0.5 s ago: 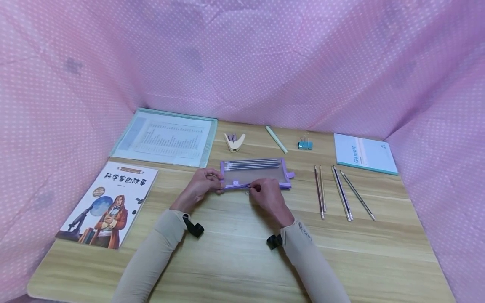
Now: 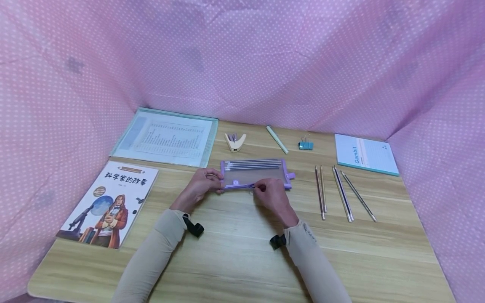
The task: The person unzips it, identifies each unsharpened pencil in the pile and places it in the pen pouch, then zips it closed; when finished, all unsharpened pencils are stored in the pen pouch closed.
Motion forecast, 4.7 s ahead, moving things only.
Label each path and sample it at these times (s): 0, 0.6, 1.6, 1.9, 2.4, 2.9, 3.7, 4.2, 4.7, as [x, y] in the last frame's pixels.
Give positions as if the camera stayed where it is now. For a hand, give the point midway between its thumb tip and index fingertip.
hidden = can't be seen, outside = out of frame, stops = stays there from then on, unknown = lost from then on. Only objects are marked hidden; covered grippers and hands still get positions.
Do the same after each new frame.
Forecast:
right hand: [253, 189] [261, 189] [272, 189] [276, 190] [280, 191] [288, 191] [295, 193] [294, 195] [292, 199]

